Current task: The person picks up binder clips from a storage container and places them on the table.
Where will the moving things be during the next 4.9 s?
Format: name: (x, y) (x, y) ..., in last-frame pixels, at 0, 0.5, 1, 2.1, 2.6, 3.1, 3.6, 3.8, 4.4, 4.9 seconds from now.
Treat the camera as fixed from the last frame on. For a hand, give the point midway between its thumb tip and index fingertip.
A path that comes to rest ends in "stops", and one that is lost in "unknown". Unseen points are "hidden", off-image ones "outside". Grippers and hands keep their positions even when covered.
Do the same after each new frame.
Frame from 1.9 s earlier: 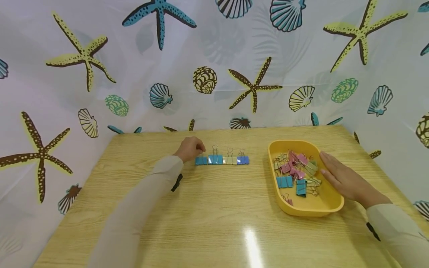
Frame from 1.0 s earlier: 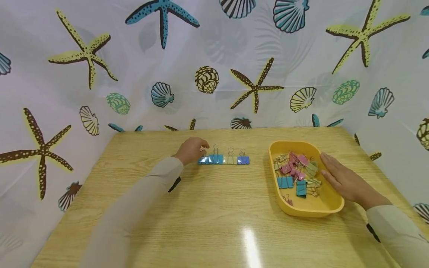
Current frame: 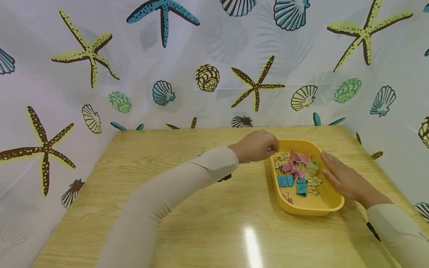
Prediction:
large teal binder clip: (286, 180) (286, 180) (286, 180) (286, 183) (285, 182) (286, 179) (283, 169) (274, 159) (219, 147) (190, 156)
left hand: (275, 152) (287, 156) (287, 161) (291, 163) (289, 163) (293, 162) (278, 154) (269, 145) (219, 136) (193, 144)

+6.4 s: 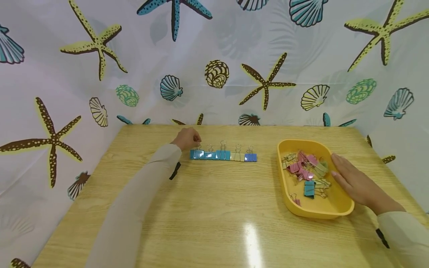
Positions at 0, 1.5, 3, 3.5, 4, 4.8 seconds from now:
small pink binder clip: (297, 201) (297, 201) hidden (299, 202) (305, 198) (278, 158)
left hand: (203, 143) (288, 160) unknown

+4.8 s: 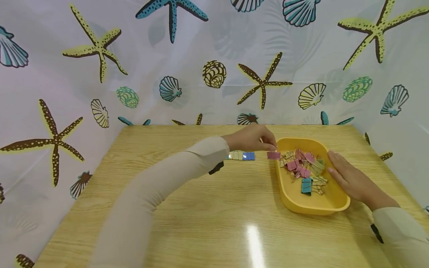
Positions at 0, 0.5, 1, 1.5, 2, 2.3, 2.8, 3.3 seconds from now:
small pink binder clip: (273, 155) (213, 140) (183, 151) (183, 155) stops
left hand: (274, 150) (216, 134) (187, 144) (188, 148) (189, 148) (189, 149) (188, 146) (214, 136)

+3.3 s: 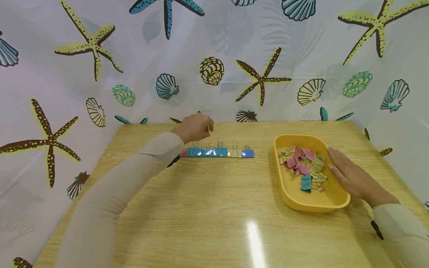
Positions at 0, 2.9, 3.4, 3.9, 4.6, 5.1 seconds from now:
large teal binder clip: (306, 182) hidden (315, 189) (317, 180) (253, 149) (197, 140)
left hand: (213, 134) (322, 180) (329, 181) (319, 174) (256, 138) (199, 129)

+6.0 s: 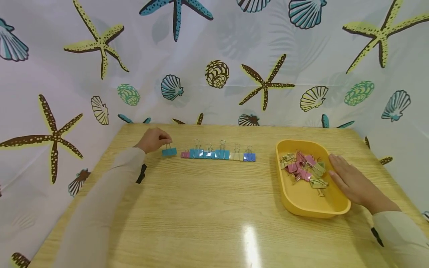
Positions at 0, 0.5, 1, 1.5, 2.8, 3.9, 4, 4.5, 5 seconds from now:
left hand: (174, 140) (180, 143) (180, 141) (181, 141) (270, 149) (305, 164) (306, 164) (304, 165) (310, 167)

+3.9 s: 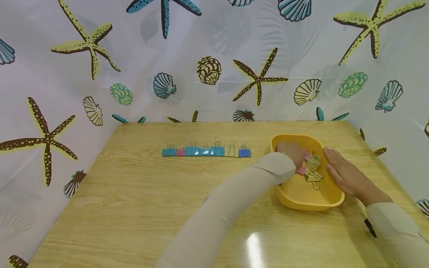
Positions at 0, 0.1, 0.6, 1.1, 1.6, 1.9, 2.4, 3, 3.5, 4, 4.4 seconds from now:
small pink binder clip: hidden hidden hidden hidden (292, 154) (269, 146) (241, 168) (251, 169) (245, 169) stops
left hand: (299, 158) (300, 158) (299, 160) (304, 161) (287, 150) (266, 145) (244, 163) (252, 163) (252, 165) (254, 164) (255, 159)

